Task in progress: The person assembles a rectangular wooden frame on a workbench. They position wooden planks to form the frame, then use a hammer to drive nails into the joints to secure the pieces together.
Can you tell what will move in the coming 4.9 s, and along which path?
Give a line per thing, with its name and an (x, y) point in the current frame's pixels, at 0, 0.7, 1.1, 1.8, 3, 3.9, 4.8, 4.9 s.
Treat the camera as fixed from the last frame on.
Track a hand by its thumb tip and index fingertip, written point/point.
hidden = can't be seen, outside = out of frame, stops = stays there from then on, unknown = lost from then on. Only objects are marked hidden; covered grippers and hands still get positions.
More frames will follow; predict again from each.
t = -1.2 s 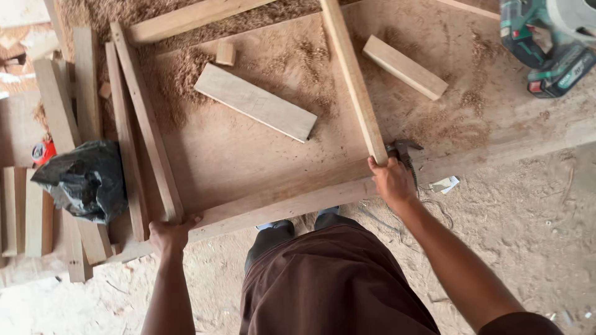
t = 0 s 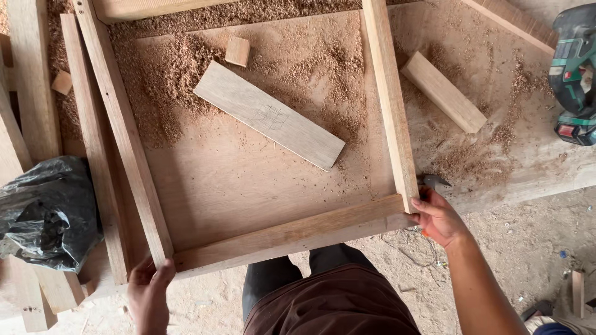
rectangular wooden frame: (291, 233) (293, 231) (292, 229) (296, 220) (248, 231) (279, 226) (294, 217) (295, 216)
left hand: (169, 263)/(158, 260) (149, 267)/(156, 257) (153, 260)/(161, 253) (170, 254)/(165, 246) (194, 253)/(160, 255) (205, 237)/(172, 248) (187, 242)/(167, 253) (187, 241)/(166, 252)
right hand: (415, 199)/(409, 187) (414, 192)/(406, 194) (408, 193)/(400, 188) (378, 203)/(396, 164) (282, 221)/(264, 206) (285, 242)/(263, 220) (396, 197)/(409, 186) (395, 196)/(408, 186)

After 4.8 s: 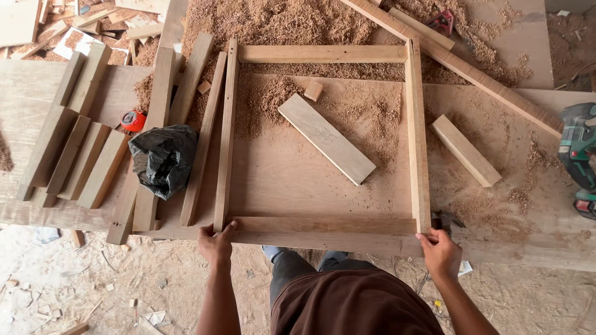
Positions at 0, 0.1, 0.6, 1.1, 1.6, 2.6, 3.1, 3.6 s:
claw hammer: (442, 225) (442, 225) (455, 241) (461, 258) (427, 248) (467, 234) (447, 224) (228, 231)
right hand: (415, 232)/(429, 226) (415, 232)/(428, 226) (443, 255)/(455, 250) (449, 263)/(456, 261) (418, 260)/(431, 248) (466, 233)/(458, 239) (426, 228)/(430, 233) (231, 241)/(237, 220)

